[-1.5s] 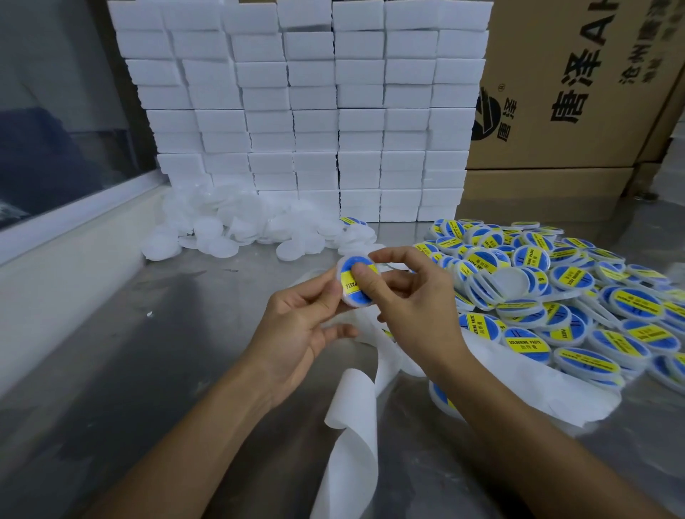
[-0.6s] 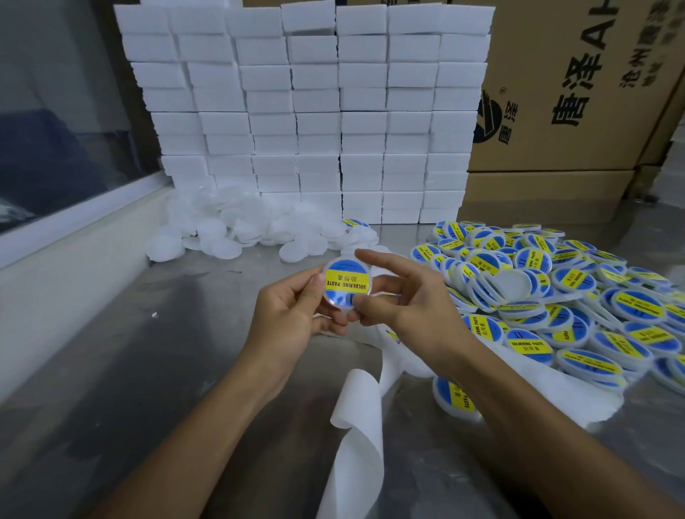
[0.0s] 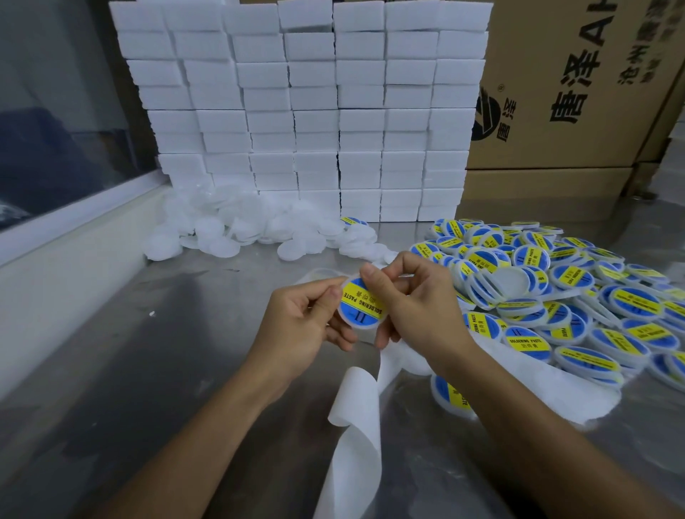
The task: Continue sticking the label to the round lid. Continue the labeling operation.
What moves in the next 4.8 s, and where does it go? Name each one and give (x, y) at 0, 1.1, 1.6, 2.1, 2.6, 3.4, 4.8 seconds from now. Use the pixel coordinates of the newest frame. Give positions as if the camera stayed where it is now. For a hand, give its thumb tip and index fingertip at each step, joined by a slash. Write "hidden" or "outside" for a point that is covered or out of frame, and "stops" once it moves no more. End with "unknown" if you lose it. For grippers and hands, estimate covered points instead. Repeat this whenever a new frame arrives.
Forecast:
round plastic lid with blue-yellow label: (363, 302) (354, 283) (488, 276) (463, 271) (463, 271) (463, 271) hidden
white label backing strip: (387, 362) (387, 362) (370, 324) (366, 323) (360, 293) (358, 328) (327, 317)
round blue-yellow sticker: hidden hidden hidden hidden (376, 298) (359, 299) (393, 267)
left hand: (337, 286)/(359, 279) (339, 283)/(341, 278) (344, 311)/(341, 296) (345, 310)/(345, 310) (350, 281)/(351, 289) (366, 314)/(362, 295) (320, 300)/(324, 283)
right hand: (362, 268)/(386, 291) (336, 303)/(346, 269) (480, 269)/(490, 269) (374, 316)/(385, 275) (357, 298)/(365, 289) (365, 281)/(375, 240) (412, 267)/(406, 269)

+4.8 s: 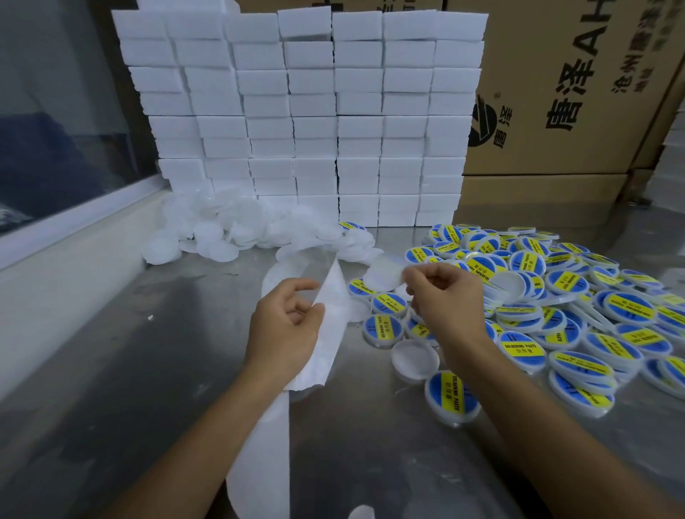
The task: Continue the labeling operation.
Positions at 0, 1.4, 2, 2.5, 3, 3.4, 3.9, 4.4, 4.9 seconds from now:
white label backing strip: (324, 321) (243, 328) stops
round white plastic lid: hidden (307, 227) (344, 289) (344, 292) (335, 293) (342, 296) (342, 298) (346, 293) (359, 301)
round blue-yellow sticker: (390, 272) (393, 246) (359, 241) (354, 259) (353, 284) (343, 296) (342, 298) (346, 293) (359, 301)
left hand: (317, 305)/(321, 287) (313, 236)/(299, 215) (355, 306)/(337, 266) (331, 306)/(335, 297) (323, 301)/(324, 293) (326, 306)/(331, 296) (330, 308)/(331, 303) (336, 309)/(340, 281) (346, 317)/(353, 291)
right hand: (408, 272)/(403, 274) (401, 262)/(401, 257) (355, 292)/(371, 258) (354, 297)/(366, 269) (368, 279)/(364, 283) (360, 289)/(360, 290) (351, 299)/(355, 294) (361, 283)/(363, 278) (344, 289)/(363, 292)

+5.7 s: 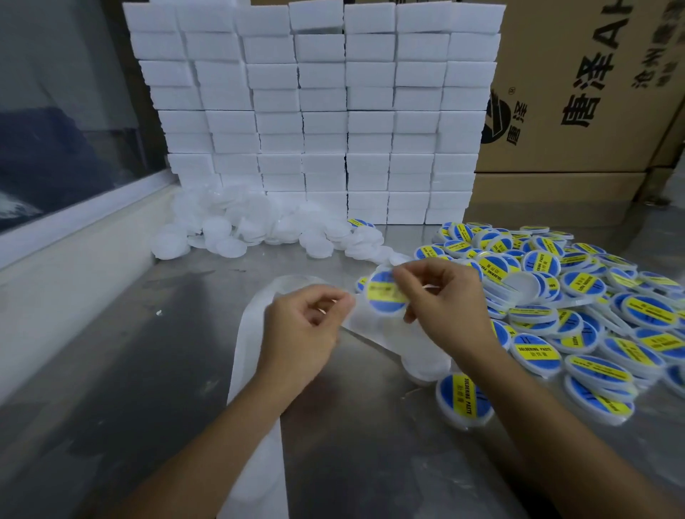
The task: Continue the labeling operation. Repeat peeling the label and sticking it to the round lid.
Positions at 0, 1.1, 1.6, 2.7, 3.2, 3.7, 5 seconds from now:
white label backing strip: (250, 326) (321, 310) (376, 303) (348, 322) (358, 332) (346, 299) (378, 320)
round blue-yellow sticker: hidden hidden (389, 336) (338, 268) (356, 269) (399, 254) (395, 248)
left hand: (346, 298)/(346, 295) (303, 261)/(322, 279) (347, 282)/(339, 270) (338, 277)/(360, 285) (355, 315)/(374, 287) (349, 299)/(351, 279) (319, 259)/(318, 253)
right hand: (397, 268)/(393, 274) (306, 315)/(300, 330) (384, 250)/(332, 280) (349, 298)/(346, 285) (366, 279)/(367, 278) (418, 262)/(415, 264) (405, 257)/(406, 254)

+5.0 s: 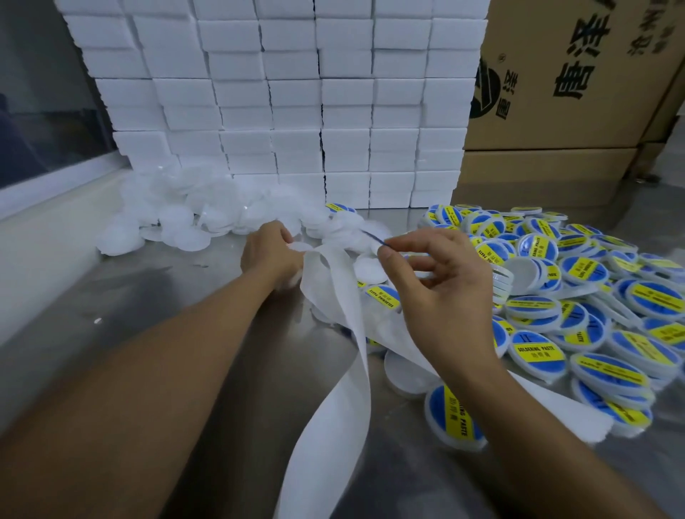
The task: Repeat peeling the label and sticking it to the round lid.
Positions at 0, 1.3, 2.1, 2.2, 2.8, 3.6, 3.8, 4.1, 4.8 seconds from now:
round white plastic lid: (289, 273) (329, 270) (321, 271) (323, 271) (320, 274) (340, 269) (335, 270) (345, 280) (351, 295)
round blue-yellow sticker: (374, 238) (354, 231) (330, 266) (324, 270) (322, 273) (340, 269) (338, 270) (345, 280) (351, 295)
left hand: (293, 251)/(291, 243) (310, 291)/(307, 272) (298, 282)/(303, 268) (298, 283)/(303, 269) (302, 282)/(304, 275) (318, 286)/(342, 250) (318, 283)/(340, 251) (321, 288)/(350, 262) (317, 292)/(346, 274)
right hand: (386, 248)/(386, 245) (352, 272)/(366, 240) (351, 265)/(349, 267) (349, 268)/(346, 268) (344, 271)/(344, 268) (357, 252)/(353, 241) (323, 273)/(332, 256) (327, 268)/(354, 274) (357, 252)/(368, 277)

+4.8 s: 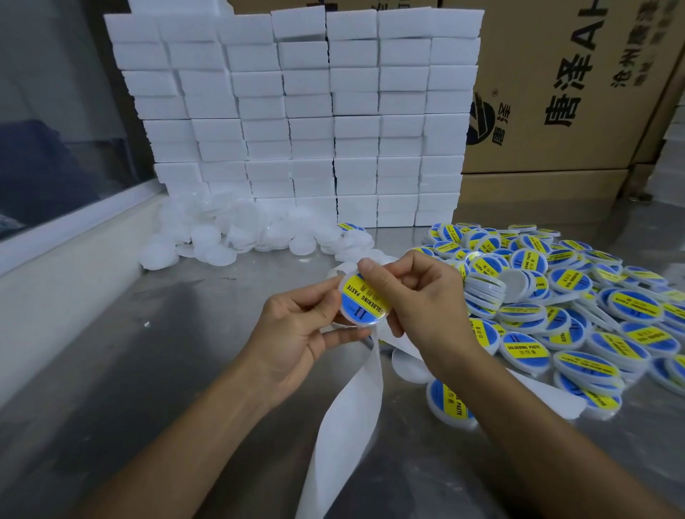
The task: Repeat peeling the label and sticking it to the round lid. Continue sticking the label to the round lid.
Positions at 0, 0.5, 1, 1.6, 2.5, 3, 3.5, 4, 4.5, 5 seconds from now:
white label backing strip: (375, 342) (375, 342) (343, 327) (366, 327) (351, 385) (354, 346) (341, 341) (352, 357) stops
round white plastic lid: (364, 296) (393, 261) (481, 277) hidden hidden hidden hidden hidden hidden hidden
round blue-yellow sticker: (364, 296) (393, 261) (481, 277) hidden hidden hidden hidden hidden hidden hidden
round blue-yellow sticker: hidden hidden hidden (384, 258) (360, 354) (343, 296) (371, 280) (385, 248) (381, 255) (377, 258)
left hand: (337, 294)/(360, 280) (346, 288)/(340, 277) (357, 311)/(354, 312) (364, 340)/(372, 315) (348, 355)/(358, 366) (340, 305)/(352, 320) (322, 322)/(345, 315) (277, 262)/(278, 264) (311, 245)/(307, 246) (307, 247)/(302, 244)
right hand: (369, 262)/(377, 282) (373, 269)/(391, 253) (481, 280)/(485, 283) (406, 242)/(372, 242) (400, 262)/(398, 219) (342, 317)/(339, 312) (390, 278)/(387, 287) (400, 264)/(402, 254) (395, 267)/(395, 262) (394, 268)/(392, 264)

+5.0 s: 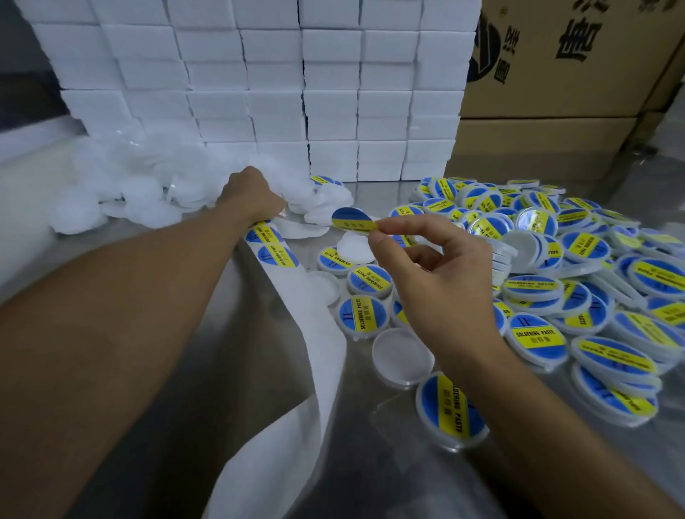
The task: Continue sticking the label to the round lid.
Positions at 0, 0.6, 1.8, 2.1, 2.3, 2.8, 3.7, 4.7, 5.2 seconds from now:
round white plastic lid: hidden (292, 213) (290, 268) (299, 266) (294, 263) (296, 265) (320, 272) (336, 278) (325, 278)
round blue-yellow sticker: (354, 220) (395, 176) (323, 227) (295, 259) (292, 261) (296, 265) (320, 272) (336, 278) (325, 278)
left hand: (271, 205)/(264, 201) (274, 205)/(279, 213) (263, 281)/(270, 260) (269, 281)/(275, 259) (265, 276)/(273, 258) (271, 281)/(272, 262) (304, 301)/(311, 286) (316, 293)/(317, 266) (294, 288)/(314, 292)
right hand: (377, 234)/(375, 229) (364, 232)/(403, 191) (349, 234)/(350, 224) (322, 258)/(322, 249) (320, 261)/(319, 254) (321, 264)/(321, 254) (337, 246)/(334, 240) (347, 240)/(342, 259) (344, 300)/(325, 257)

